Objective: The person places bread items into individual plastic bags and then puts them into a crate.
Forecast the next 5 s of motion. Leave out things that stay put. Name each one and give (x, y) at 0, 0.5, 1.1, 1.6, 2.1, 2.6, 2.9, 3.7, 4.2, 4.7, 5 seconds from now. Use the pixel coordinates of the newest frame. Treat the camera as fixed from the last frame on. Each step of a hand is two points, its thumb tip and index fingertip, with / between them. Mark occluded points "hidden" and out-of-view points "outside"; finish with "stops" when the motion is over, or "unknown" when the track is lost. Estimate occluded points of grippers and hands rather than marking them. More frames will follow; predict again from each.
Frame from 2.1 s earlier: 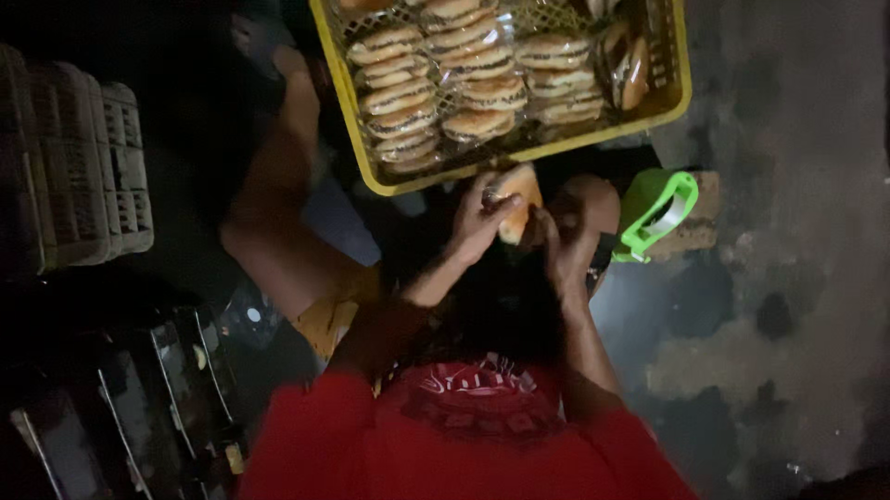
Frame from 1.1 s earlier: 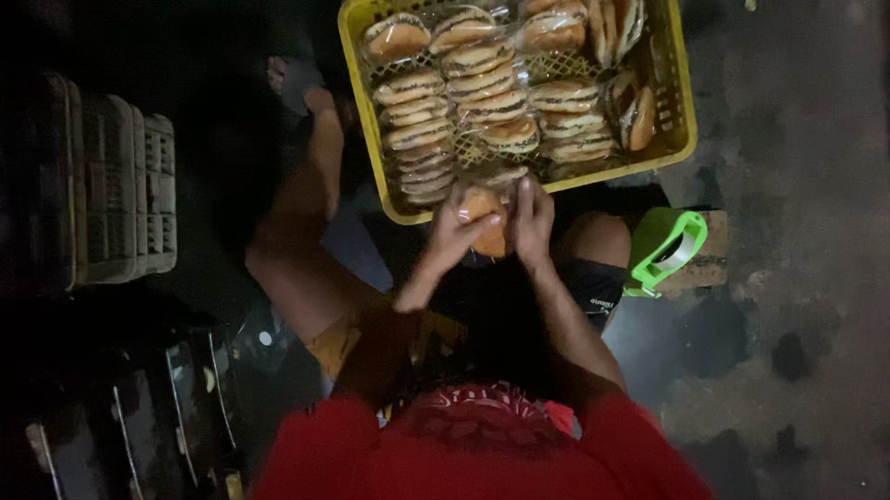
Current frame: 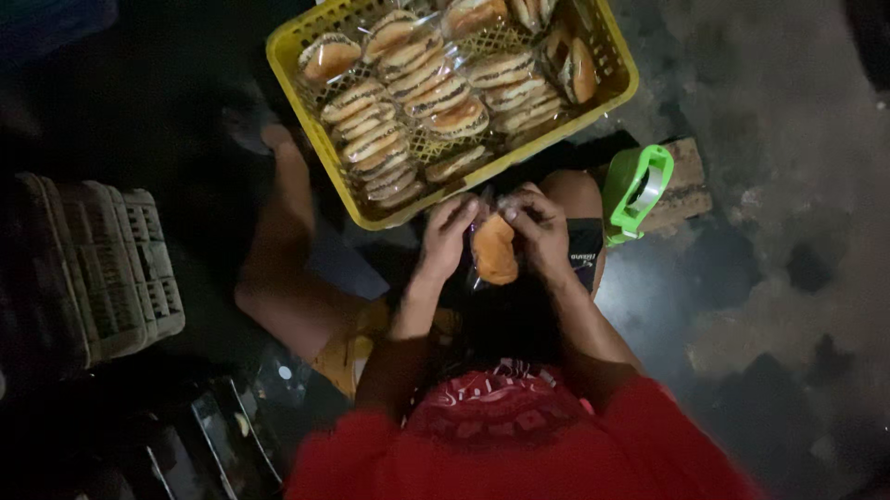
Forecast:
filled bun in clear bag: (494, 247) (504, 255) (507, 227) (532, 229) (521, 228) (512, 229) (512, 179) (428, 159) (448, 148) stops
filled bun in clear bag: (456, 118) (456, 118) (456, 118) (456, 118) (456, 118) (456, 118) (456, 118) (415, 100) (473, 197) (502, 256) (494, 261)
left hand: (476, 200)/(485, 205) (494, 207)/(504, 205) (509, 207)/(504, 208) (527, 218)/(518, 202) (519, 215)/(516, 199) (507, 200)/(503, 192) (498, 176)/(494, 155) (360, 107)/(361, 95) (479, 217)/(469, 184) (450, 229)/(475, 185) (478, 239)/(485, 232)
right hand: (504, 211)/(501, 207) (516, 212)/(515, 211) (522, 213)/(521, 213) (629, 229)/(624, 235) (611, 238)/(617, 231) (526, 231)/(533, 213) (519, 201)/(556, 167) (428, 174)/(429, 152) (507, 172)/(506, 163) (531, 198)/(518, 213) (508, 210)/(499, 220)

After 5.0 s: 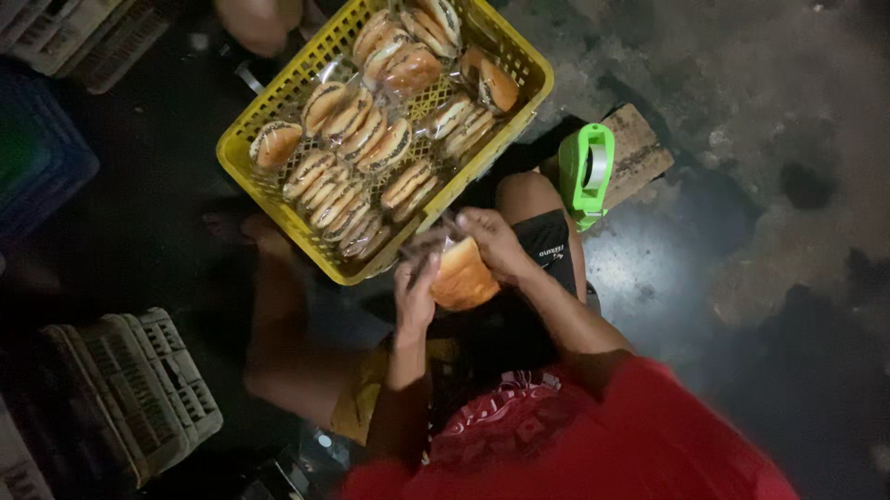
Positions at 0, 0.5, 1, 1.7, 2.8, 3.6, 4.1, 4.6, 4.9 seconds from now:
filled bun in clear bag: (462, 275) (461, 278) (464, 250) (478, 247) (457, 229) (380, 158) stops
filled bun in clear bag: (385, 146) (385, 146) (385, 146) (385, 146) (385, 146) (349, 101) (362, 201) (409, 235) (399, 240)
left hand: (437, 260)/(445, 251) (428, 239)/(429, 225) (452, 222)/(435, 201) (470, 234)/(464, 216) (463, 221)/(458, 195) (326, 113)/(328, 108) (382, 210)/(356, 183) (395, 210)/(402, 208) (412, 210)/(409, 200)
right hand: (459, 224)/(454, 236) (464, 242)/(463, 238) (469, 221)/(470, 211) (601, 191)/(603, 199) (466, 212)/(478, 189) (402, 153)/(386, 134) (398, 164)/(393, 161) (435, 189)/(441, 211) (419, 218)/(417, 206)

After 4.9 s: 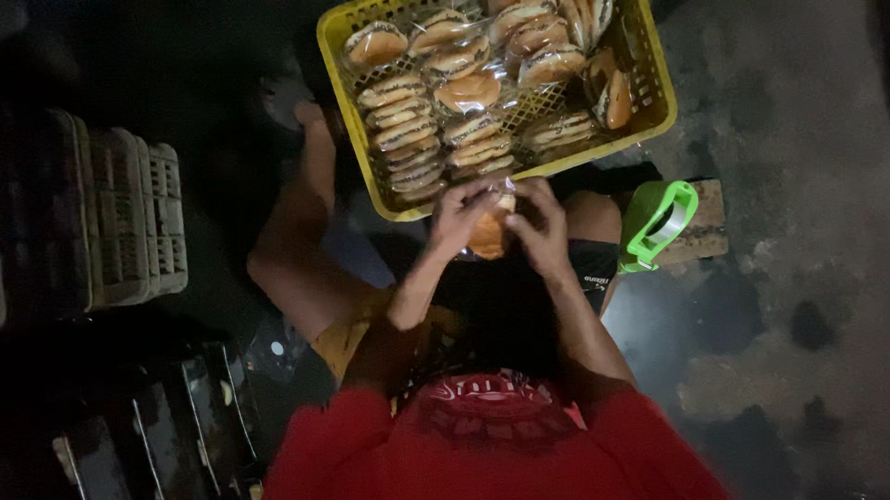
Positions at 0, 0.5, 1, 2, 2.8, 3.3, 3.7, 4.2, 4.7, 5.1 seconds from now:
filled bun in clear bag: (488, 226) (522, 235) (558, 231) (563, 224) (562, 145) (472, 123) (467, 116) (460, 106) stops
filled bun in clear bag: (467, 92) (467, 92) (467, 92) (467, 92) (467, 92) (467, 82) (454, 128) (495, 225) (486, 234) (506, 241)
left hand: (494, 199)/(493, 188) (537, 202)/(531, 192) (566, 212)/(562, 209) (565, 212)/(565, 194) (520, 146)/(514, 114) (455, 88)/(453, 64) (431, 125)/(404, 96) (461, 209)/(479, 168) (483, 191)/(489, 176) (523, 195)/(524, 179)
right hand: (509, 211)/(509, 199) (550, 200)/(565, 197) (577, 216)/(582, 212) (628, 270)/(629, 269) (541, 175)/(576, 140) (482, 139)/(476, 124) (457, 126)/(448, 114) (523, 172)/(515, 177) (509, 211)/(508, 200) (534, 199)/(548, 198)

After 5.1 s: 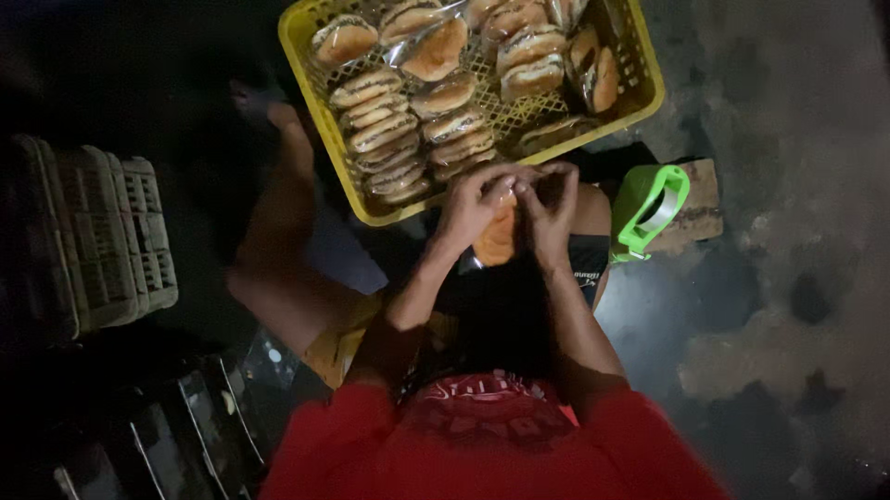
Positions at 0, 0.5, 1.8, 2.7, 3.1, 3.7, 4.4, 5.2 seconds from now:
filled bun in clear bag: (496, 232) (536, 216) (556, 208) (440, 70) stops
filled bun in clear bag: (435, 50) (435, 50) (435, 50) (377, 40) (439, 152) (486, 210) (499, 229) (548, 212)
left hand: (512, 184)/(513, 168) (539, 190)/(538, 186) (550, 207)/(553, 185) (388, 54)/(335, 29) (408, 149)/(397, 127) (482, 179)/(486, 164) (506, 184)/(512, 176) (545, 193)/(541, 186)
right hand: (523, 187)/(538, 185) (551, 199)/(557, 203) (580, 192)/(594, 180) (457, 98)/(458, 56) (456, 129)/(448, 130) (518, 171)/(505, 168) (518, 199)/(517, 195) (564, 194)/(567, 197)

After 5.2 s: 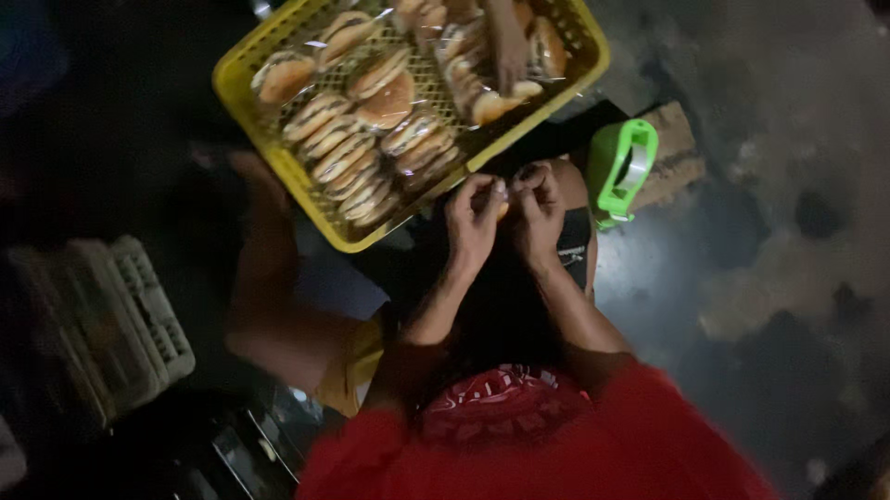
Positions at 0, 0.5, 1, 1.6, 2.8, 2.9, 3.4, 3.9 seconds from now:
filled bun in clear bag: (503, 206) (526, 212) (523, 211) (514, 150) (375, 59) stops
filled bun in clear bag: (343, 37) (343, 37) (343, 37) (343, 37) (353, 21) (350, 21) (396, 133) (404, 223)
left hand: (499, 186)/(494, 180) (519, 197)/(517, 177) (515, 195)/(512, 177) (506, 164)/(498, 140) (337, 48)/(334, 45) (342, 40)/(333, 32) (423, 156)/(400, 133) (419, 210)/(406, 165)
right hand: (516, 184)/(520, 186) (627, 218)/(625, 228) (558, 220)/(556, 213) (511, 184)/(540, 144) (366, 89)/(370, 50) (395, 82)/(383, 52) (432, 125)/(433, 131) (445, 168)/(447, 183)

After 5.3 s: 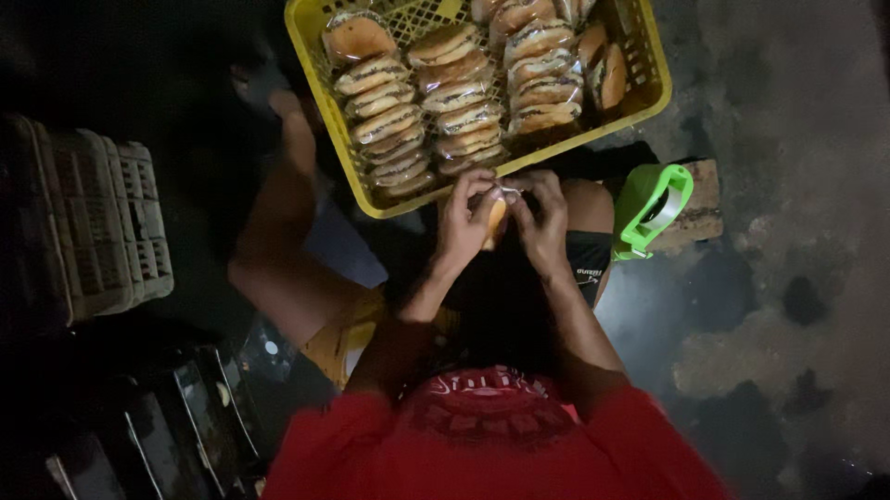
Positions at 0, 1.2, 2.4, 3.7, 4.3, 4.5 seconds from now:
filled bun in clear bag: (495, 218) (573, 228) (435, 14) hidden hidden hidden
filled bun in clear bag: hidden hidden hidden (480, 220) (476, 238) (488, 247)
left hand: (499, 194)/(491, 178) (548, 212)/(546, 192) (453, 202)/(456, 201) (486, 220)/(471, 187) (447, 207)/(469, 198) (427, 205)/(454, 191)
right hand: (510, 198)/(513, 189) (626, 257)/(631, 253) (514, 212)/(512, 210) (496, 209)/(495, 192) (503, 206)/(502, 217) (502, 206)/(503, 224)

